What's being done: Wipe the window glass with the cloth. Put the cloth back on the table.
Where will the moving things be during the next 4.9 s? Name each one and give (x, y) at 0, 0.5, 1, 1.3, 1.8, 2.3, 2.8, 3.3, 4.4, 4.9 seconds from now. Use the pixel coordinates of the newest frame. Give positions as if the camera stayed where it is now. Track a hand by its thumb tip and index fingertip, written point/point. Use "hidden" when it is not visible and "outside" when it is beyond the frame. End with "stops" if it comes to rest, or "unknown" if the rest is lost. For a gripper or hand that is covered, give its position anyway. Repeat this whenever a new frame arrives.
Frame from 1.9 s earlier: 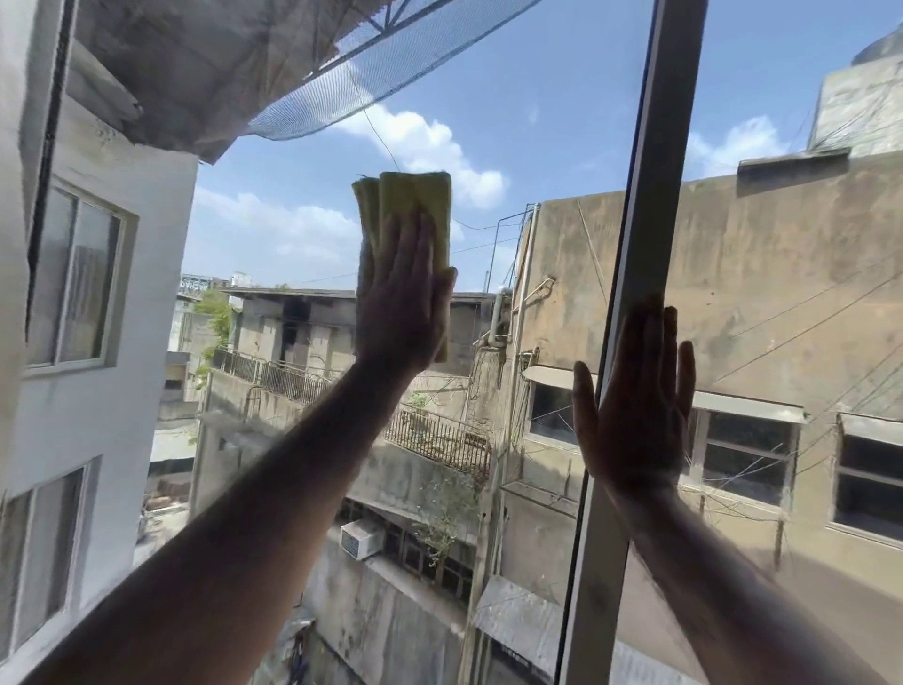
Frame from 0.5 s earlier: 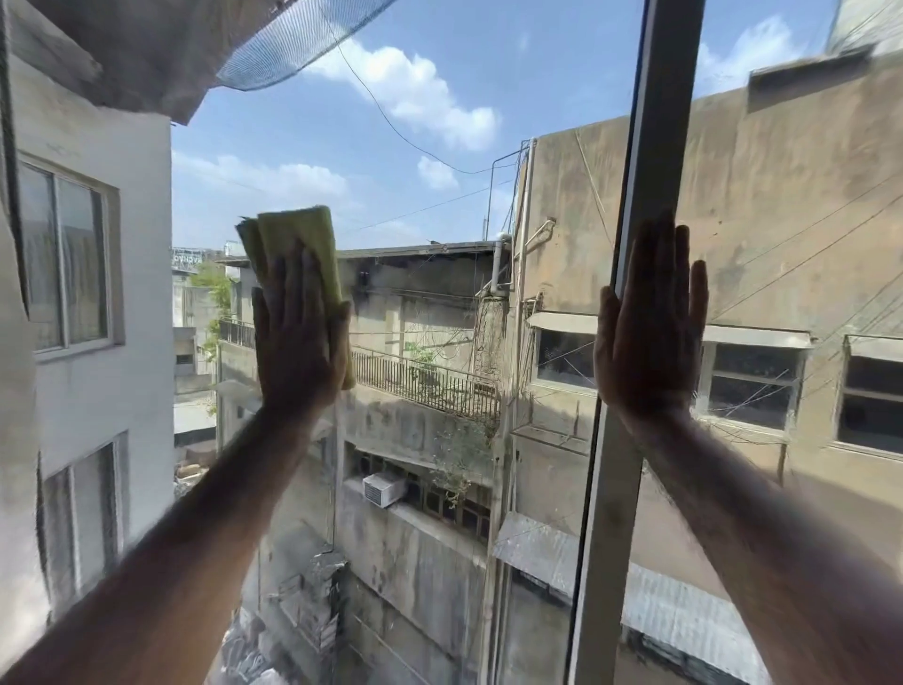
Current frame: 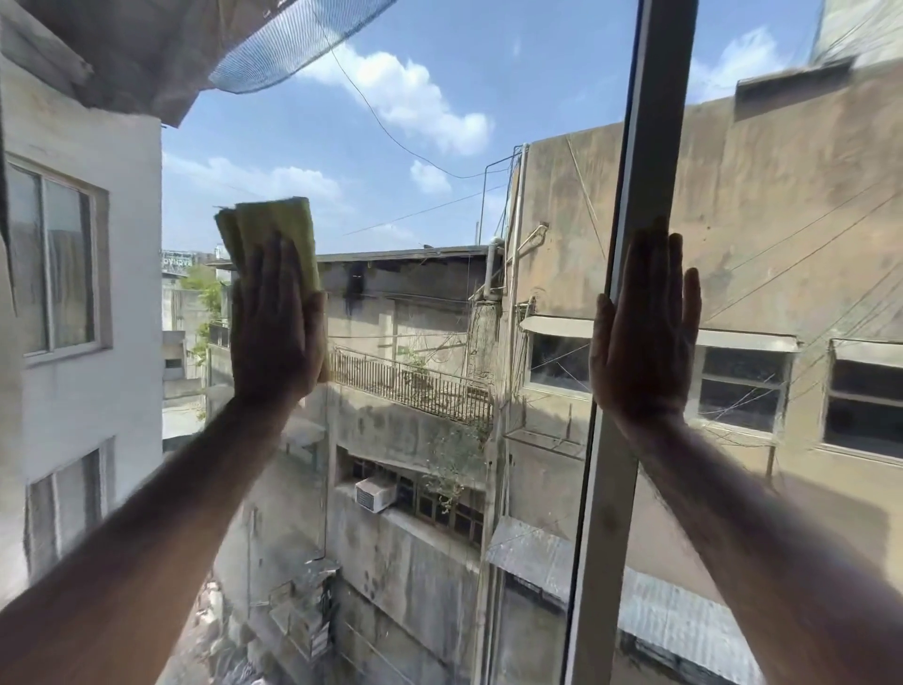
folded yellow-green cloth: (275, 275) (335, 315) (460, 338) (289, 237) (292, 249) (363, 319) (442, 269) (444, 306) (398, 483) outside
left hand: (315, 293)/(280, 245) (361, 354)/(353, 301) (473, 383)/(485, 333) (340, 227)/(283, 203) (336, 257)/(297, 214) (392, 354)/(382, 302) (495, 303)/(460, 243) (421, 244)/(449, 217) (322, 468)/(305, 461) outside
right hand: (621, 292)/(657, 232) (620, 293)/(659, 232) (621, 292)/(660, 234) (622, 293)/(660, 235) (622, 292)/(659, 233) (622, 292)/(660, 234) (622, 292)/(660, 232) (607, 291)/(656, 233) (467, 495)/(471, 484) outside

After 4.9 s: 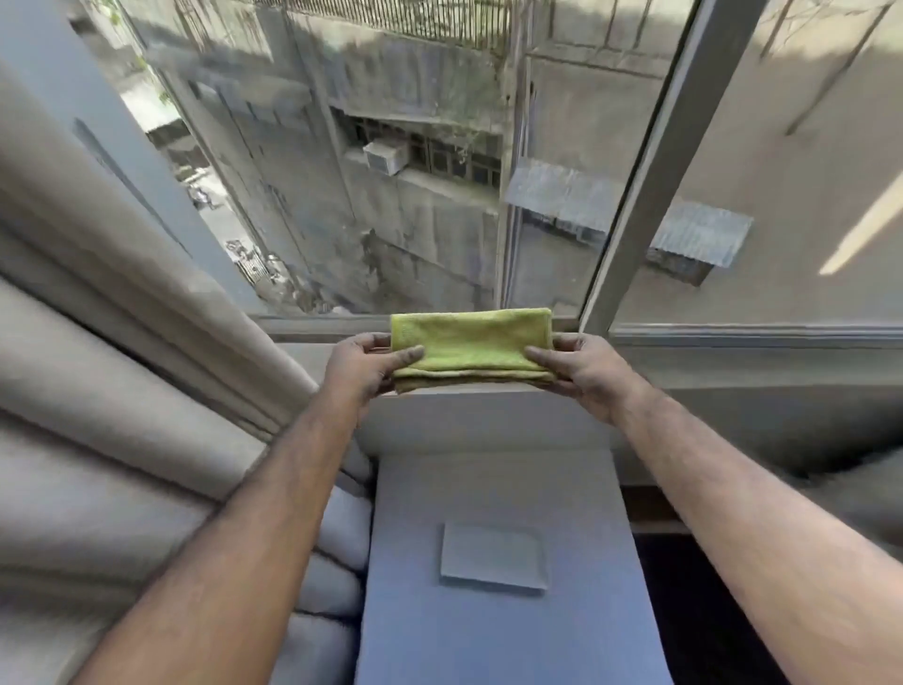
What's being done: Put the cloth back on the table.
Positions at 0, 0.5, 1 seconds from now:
folded yellow-green cloth: (471, 347) (495, 524) (498, 558)
left hand: (422, 354)/(408, 346) (455, 532)/(449, 521) (465, 560)/(451, 545)
right hand: (527, 361)/(523, 352) (530, 539)/(536, 533) (528, 563)/(547, 567)

